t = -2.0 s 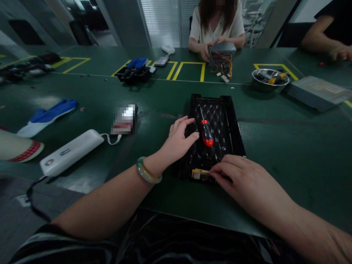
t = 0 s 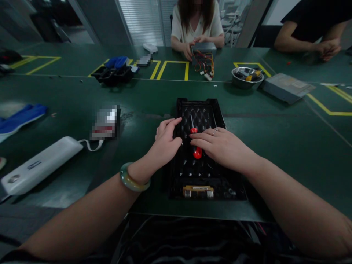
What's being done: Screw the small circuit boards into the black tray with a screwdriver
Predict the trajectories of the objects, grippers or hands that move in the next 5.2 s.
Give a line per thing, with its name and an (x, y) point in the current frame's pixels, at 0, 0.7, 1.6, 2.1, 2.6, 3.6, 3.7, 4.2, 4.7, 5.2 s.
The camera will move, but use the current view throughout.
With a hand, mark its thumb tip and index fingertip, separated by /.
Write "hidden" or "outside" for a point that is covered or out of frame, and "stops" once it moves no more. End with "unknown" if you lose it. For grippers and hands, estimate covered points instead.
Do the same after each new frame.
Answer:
red and black screwdriver: (196, 141) (270, 118) (264, 120) (265, 124) (258, 134) (247, 144) (252, 144) (253, 156) (249, 160) (244, 154)
left hand: (176, 140)/(182, 119) (182, 132)/(183, 119) (202, 161)/(203, 152) (190, 176)/(189, 179) (186, 178)/(186, 181) (185, 182)/(185, 183) (187, 179)/(184, 183) (183, 177)/(185, 183) stops
right hand: (203, 146)/(192, 143) (272, 115)/(275, 109) (285, 110)/(272, 109) (278, 117)/(272, 111) (262, 136)/(260, 116) (249, 149)/(251, 125) (251, 157)/(254, 125) (249, 174)/(252, 133) (246, 183)/(243, 131) (216, 180)/(230, 116)

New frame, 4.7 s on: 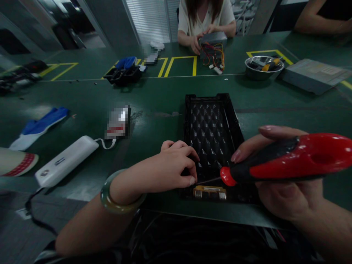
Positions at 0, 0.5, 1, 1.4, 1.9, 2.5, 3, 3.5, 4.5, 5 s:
red and black screwdriver: (276, 163) (270, 156) (296, 134) (300, 126) (260, 128) (258, 128) (258, 128) (256, 127) (277, 129) (323, 180)
left hand: (194, 179)/(194, 183) (193, 179)/(195, 183) (199, 174)/(198, 179) (207, 167)/(209, 168) (207, 165)/(210, 166) (207, 167)/(210, 167) (207, 168)/(210, 168) (207, 168)/(211, 168) (215, 190)/(226, 194) (216, 190)/(222, 191)
right hand: (272, 189)/(268, 128) (232, 184)/(253, 111) (259, 154)/(299, 94) (266, 142)/(303, 95) (254, 122)/(254, 106) (251, 122)/(251, 109) (249, 121)/(251, 109) (247, 122)/(250, 112) (261, 133)/(269, 100) unknown

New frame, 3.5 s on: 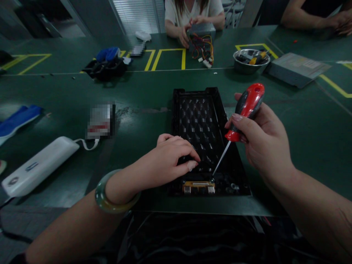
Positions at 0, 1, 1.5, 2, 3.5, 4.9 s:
red and black screwdriver: (241, 120) (258, 120) hidden (296, 151) (296, 112) (301, 125)
left hand: (195, 163)/(199, 164) (203, 185)/(213, 188) (203, 185)/(209, 186) (204, 184)/(210, 186) (203, 177)/(210, 180) (204, 183)/(213, 185)
right hand: (232, 115)/(235, 105) (244, 125)/(251, 91) unknown

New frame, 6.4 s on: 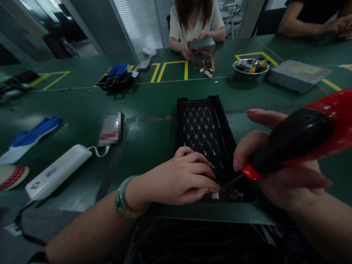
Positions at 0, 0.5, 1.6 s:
red and black screwdriver: (289, 143) (296, 151) (213, 146)
left hand: (208, 191)/(218, 191) (208, 190)/(218, 191) (197, 155)/(208, 153)

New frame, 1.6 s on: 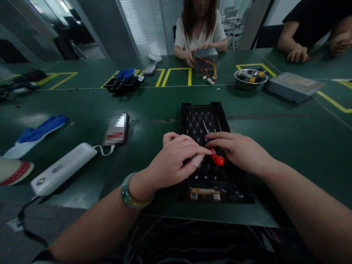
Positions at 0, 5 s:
red and black screwdriver: (215, 150) (207, 142)
left hand: (201, 156)/(211, 155) (186, 136)/(184, 129)

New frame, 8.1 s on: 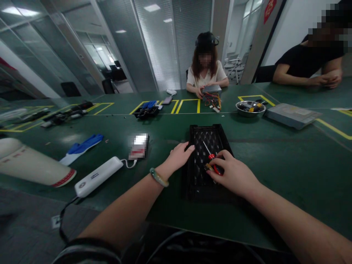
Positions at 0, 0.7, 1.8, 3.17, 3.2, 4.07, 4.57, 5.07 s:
small yellow circuit board: (211, 168) (210, 160) (205, 186) (204, 195) (204, 195) (210, 197) stops
left hand: (193, 146)/(191, 143) (189, 148)/(190, 144) (196, 161)/(190, 164) (199, 166)/(195, 168) (199, 167)/(195, 169) (200, 188)/(198, 189) (200, 187)/(200, 187) (201, 171)/(202, 172)
right hand: (209, 170)/(211, 166) (214, 161)/(212, 161) (208, 182)/(204, 182) (209, 194)/(204, 196) (208, 193)/(205, 196) (225, 169)/(209, 164) (220, 167)/(209, 163) unknown

